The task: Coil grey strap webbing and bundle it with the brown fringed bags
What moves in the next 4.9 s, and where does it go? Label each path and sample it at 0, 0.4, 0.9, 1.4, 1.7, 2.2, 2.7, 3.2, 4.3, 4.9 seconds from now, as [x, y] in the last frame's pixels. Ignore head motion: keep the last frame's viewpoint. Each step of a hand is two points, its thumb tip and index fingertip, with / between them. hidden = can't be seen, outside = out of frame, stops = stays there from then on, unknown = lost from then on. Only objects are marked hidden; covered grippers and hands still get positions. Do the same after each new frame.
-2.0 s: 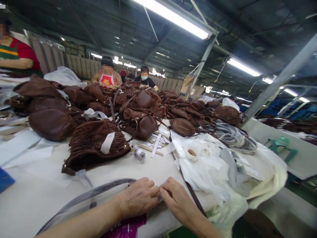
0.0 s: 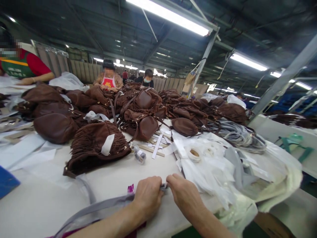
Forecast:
left hand: [159, 192]/[159, 190] [157, 191]/[159, 190] [155, 195]/[158, 196] [160, 191]/[164, 190] [157, 193]/[165, 190] [161, 191]/[166, 189] [158, 192]/[161, 189] [163, 193]/[166, 197] [162, 199]/[168, 195] [166, 187]/[166, 192]
right hand: [172, 181]/[169, 186] [168, 192]/[161, 193] [170, 191]/[167, 199] [170, 194]/[164, 186] [171, 198]/[167, 189] [175, 195]/[164, 176] [169, 193]/[168, 199] [169, 194]/[169, 201] [172, 193]/[173, 199] [169, 187]/[166, 188]

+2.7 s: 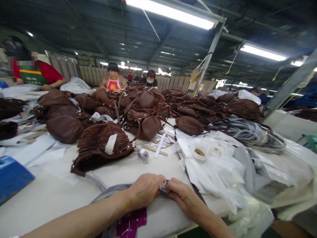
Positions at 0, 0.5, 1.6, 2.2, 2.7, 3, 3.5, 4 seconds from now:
grey strap webbing: [164, 188] [168, 188] [166, 191] [169, 186] [169, 179] [170, 184] [170, 181] [171, 182]
left hand: [160, 191]/[162, 187] [164, 192]/[167, 196] [163, 198]/[169, 194] [167, 186]/[168, 191] [163, 186]/[166, 188] [166, 187]/[168, 189] [164, 185]/[167, 186] [166, 188]/[169, 187]
right hand: [170, 192]/[169, 198] [170, 193]/[170, 200] [173, 192]/[174, 199] [171, 186]/[168, 187] [171, 188]/[169, 189] [169, 186]/[169, 189] [173, 186]/[169, 185] [177, 188]/[172, 190]

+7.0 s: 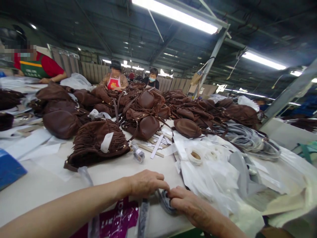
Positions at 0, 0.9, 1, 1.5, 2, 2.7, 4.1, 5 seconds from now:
grey strap webbing: [167, 200] [167, 198] [167, 198] [169, 193] [167, 193] [163, 201] [166, 198] [170, 195]
left hand: [155, 192]/[166, 194] [154, 200]/[165, 198] [156, 199]/[167, 199] [163, 204]/[169, 197] [161, 203]/[166, 199] [150, 207]/[156, 204] outside [165, 197]/[167, 196]
right hand: [178, 207]/[174, 217] [174, 207]/[175, 212] [175, 210]/[176, 214] [173, 203]/[171, 206] [174, 208]/[164, 198] [171, 216]/[174, 218] [168, 200]/[170, 207] [176, 200]/[169, 201]

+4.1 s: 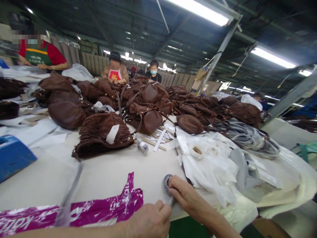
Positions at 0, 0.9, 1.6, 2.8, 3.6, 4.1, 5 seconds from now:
grey strap webbing: [168, 187] [172, 185] [161, 192] [150, 186] [144, 181] [142, 172] [124, 171]
left hand: [164, 229]/[161, 227] [167, 187]/[169, 185] [156, 194]/[159, 192] [142, 193]/[147, 185] [138, 187]/[140, 182] [137, 183]/[139, 179] [119, 185]/[120, 181]
right hand: [170, 188]/[172, 195] [178, 189]/[171, 190] [169, 193]/[164, 203] [155, 191]/[156, 197] [151, 186]/[149, 190] [147, 181]/[144, 184] [131, 180]/[126, 182]

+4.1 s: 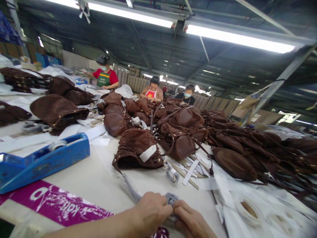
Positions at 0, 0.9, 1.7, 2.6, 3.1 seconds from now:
grey strap webbing: [171, 206] [152, 194] [140, 194] [126, 179] [112, 188]
left hand: [164, 217]/[167, 213] [145, 209]/[146, 204] [131, 190]/[140, 185] [115, 175]/[124, 169] [107, 193]/[107, 206]
right hand: [177, 220]/[173, 223] [157, 209]/[151, 208] [147, 207]/[145, 206] [128, 188]/[131, 192] [109, 197]/[113, 202]

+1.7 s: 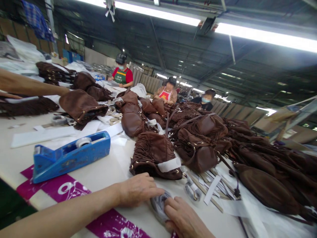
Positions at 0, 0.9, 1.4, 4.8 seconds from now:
grey strap webbing: [160, 206] [149, 188] [137, 197] [135, 198]
white paper strip: [212, 190] [212, 190] [212, 190] [215, 181]
left hand: [152, 200]/[163, 197] [139, 182]/[149, 177] [134, 204]/[132, 216] [131, 197]/[132, 189]
right hand: [168, 222]/[165, 221] [151, 198]/[154, 204] [134, 207]/[135, 211] [228, 196]/[223, 198]

